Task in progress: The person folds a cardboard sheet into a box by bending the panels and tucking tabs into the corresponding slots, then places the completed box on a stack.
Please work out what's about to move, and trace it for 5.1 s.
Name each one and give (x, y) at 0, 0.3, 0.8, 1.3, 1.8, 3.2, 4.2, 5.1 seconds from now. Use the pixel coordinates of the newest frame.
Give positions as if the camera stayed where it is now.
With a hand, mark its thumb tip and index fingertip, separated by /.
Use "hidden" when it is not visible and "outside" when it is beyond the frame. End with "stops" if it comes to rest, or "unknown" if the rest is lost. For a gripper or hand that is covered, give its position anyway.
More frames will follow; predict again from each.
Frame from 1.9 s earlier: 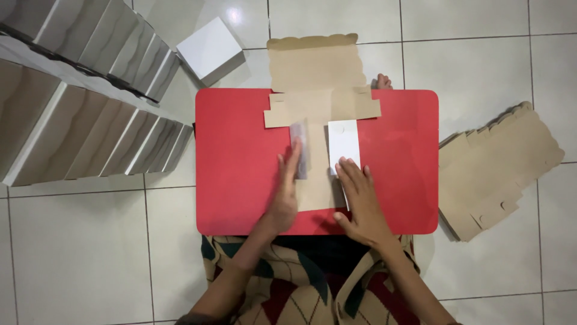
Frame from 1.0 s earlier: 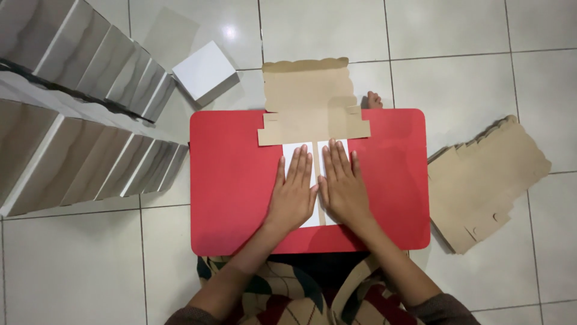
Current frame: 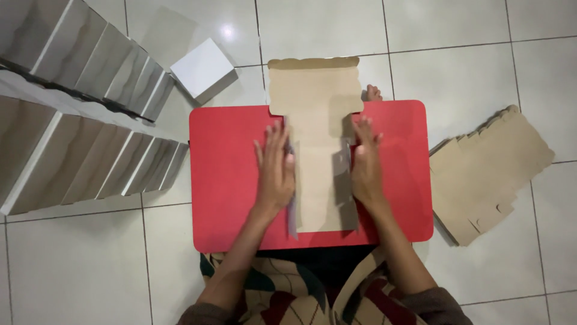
white and brown folding cardboard box: (317, 146) (316, 144) (320, 148) (321, 153) (323, 157) (328, 131) (325, 115) (316, 111)
left hand: (293, 155)/(287, 128) (314, 160)/(305, 132) (307, 175)/(277, 123) (350, 248)/(352, 215) (294, 228)/(316, 215) (363, 205)/(360, 175) (353, 182)/(352, 160) (337, 162)/(331, 153)
right hand: (359, 148)/(354, 122) (323, 155)/(332, 128) (337, 160)/(361, 121) (369, 175)/(383, 159) (376, 227)/(365, 218) (365, 169)/(388, 150) (359, 117)/(364, 93) (340, 140)/(339, 144)

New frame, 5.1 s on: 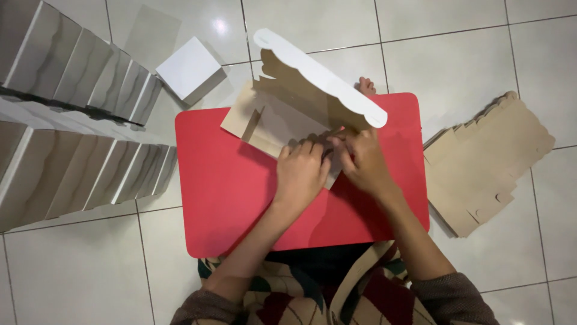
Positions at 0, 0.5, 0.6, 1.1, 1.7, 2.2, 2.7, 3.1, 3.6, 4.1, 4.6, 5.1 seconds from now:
white and brown folding cardboard box: (302, 108) (309, 107) (311, 104) (305, 105) (289, 102) (283, 107) (289, 109) (288, 107) (288, 104) (291, 99) stops
left hand: (327, 160)/(321, 150) (325, 148)/(328, 140) (326, 148)/(330, 137) (325, 147)/(342, 124) (319, 139)/(315, 147) (309, 155)/(304, 136) (305, 167)/(297, 156) (307, 157)/(293, 159) (304, 147)/(296, 146) (299, 146)/(304, 144) (311, 147)/(309, 135) (311, 143)/(305, 132)
right hand: (328, 138)/(328, 141) (345, 146)/(349, 140) (359, 146)/(368, 137) (345, 151)/(342, 152) (341, 139)/(338, 141) (337, 138)/(333, 138) (339, 138)/(342, 139) (319, 152)/(321, 150) (322, 150)/(319, 152) (329, 145)/(332, 146) (326, 148)/(332, 150) (324, 142)/(327, 143)

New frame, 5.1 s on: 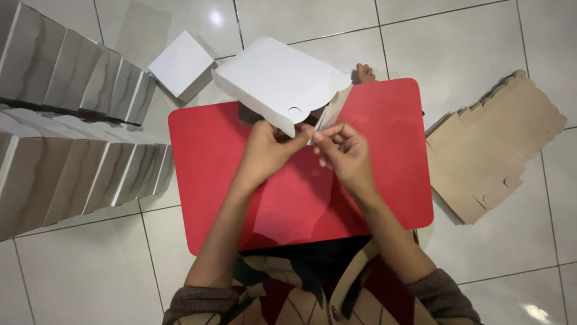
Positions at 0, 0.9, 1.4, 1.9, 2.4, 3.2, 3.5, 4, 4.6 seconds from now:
white and brown folding cardboard box: (284, 92) (279, 122) (304, 100) (312, 96) (306, 106) (297, 110) (294, 110) (286, 112) (289, 111)
left hand: (306, 136)/(299, 125) (263, 173)/(272, 153) (301, 105)/(310, 88) (331, 128)/(342, 121) (334, 135)/(329, 131) (321, 142)/(329, 133) (321, 139)/(325, 132) (318, 140)/(320, 134) (323, 152)/(331, 136)
right hand: (319, 134)/(322, 135) (345, 132)/(349, 120) (340, 158)/(353, 120) (349, 155)/(365, 133) (352, 151)/(359, 152) (335, 143)/(337, 149) (333, 139)/(335, 146) (327, 145)/(332, 145) (317, 146)/(350, 133)

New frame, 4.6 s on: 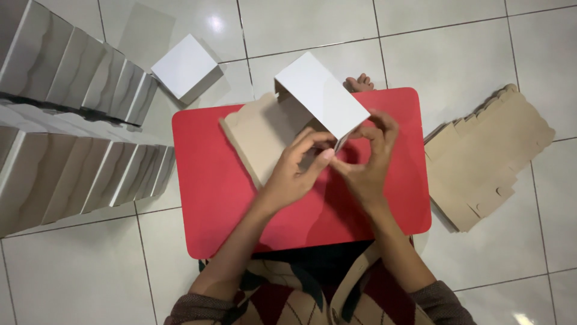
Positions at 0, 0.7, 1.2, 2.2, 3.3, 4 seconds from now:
white and brown folding cardboard box: (298, 113) (283, 138) (279, 128) (276, 128) (272, 126) (328, 168)
left hand: (331, 154)/(338, 138) (319, 162)/(314, 145) (316, 149)/(312, 138) (311, 145)/(303, 136) (312, 149)/(308, 143) (316, 206)/(312, 209)
right hand: (323, 148)/(355, 136) (314, 160)/(340, 139) (328, 147)/(329, 144) (324, 142)/(324, 138) (316, 161)/(313, 149) (401, 82)/(358, 85)

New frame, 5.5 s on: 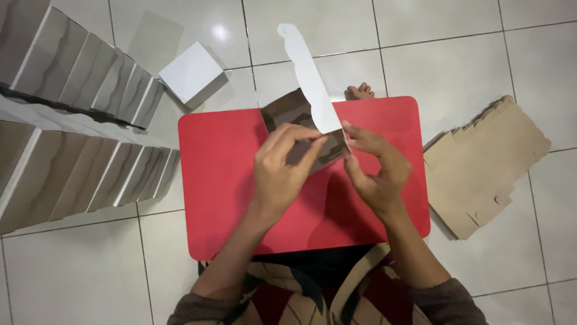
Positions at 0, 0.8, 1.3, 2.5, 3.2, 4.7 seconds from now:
white and brown folding cardboard box: (305, 117) (295, 116) (278, 122) (323, 160) (323, 163) (309, 164)
left hand: (325, 139)/(322, 135) (323, 143)/(324, 139) (317, 156)/(313, 152) (308, 180)/(305, 180) (312, 181)/(309, 176) (324, 188)/(318, 131)
right hand: (343, 146)/(349, 142) (327, 147)/(334, 145) (321, 166)/(327, 156) (333, 186)/(334, 181) (338, 194)/(342, 192) (334, 166)/(335, 142)

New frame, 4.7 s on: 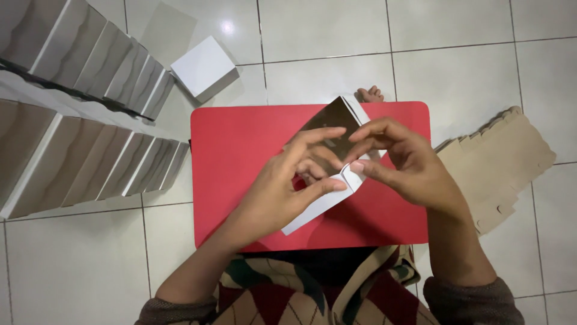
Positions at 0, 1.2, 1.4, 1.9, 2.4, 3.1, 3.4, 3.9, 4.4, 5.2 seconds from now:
white and brown folding cardboard box: (329, 162) (317, 143) (319, 139) (316, 149) (317, 150) (317, 148) (316, 147) (314, 147) (311, 146) (308, 141)
left hand: (346, 187)/(341, 131) (283, 110)/(275, 106) (272, 114)/(267, 105) (275, 181)/(287, 163) (290, 192)/(291, 156) (287, 192)/(290, 160) (284, 193)/(287, 160) (276, 191)/(282, 163) (270, 187)/(279, 165) (287, 146)/(266, 119)
right hand: (353, 166)/(355, 143) (368, 149)/(385, 110) (365, 128)/(364, 106) (361, 161)/(358, 146) (352, 180)/(361, 160) (352, 174)/(358, 161) (353, 173)/(357, 162) (353, 170)/(354, 164) (351, 168)/(353, 163) (343, 136)/(348, 107)

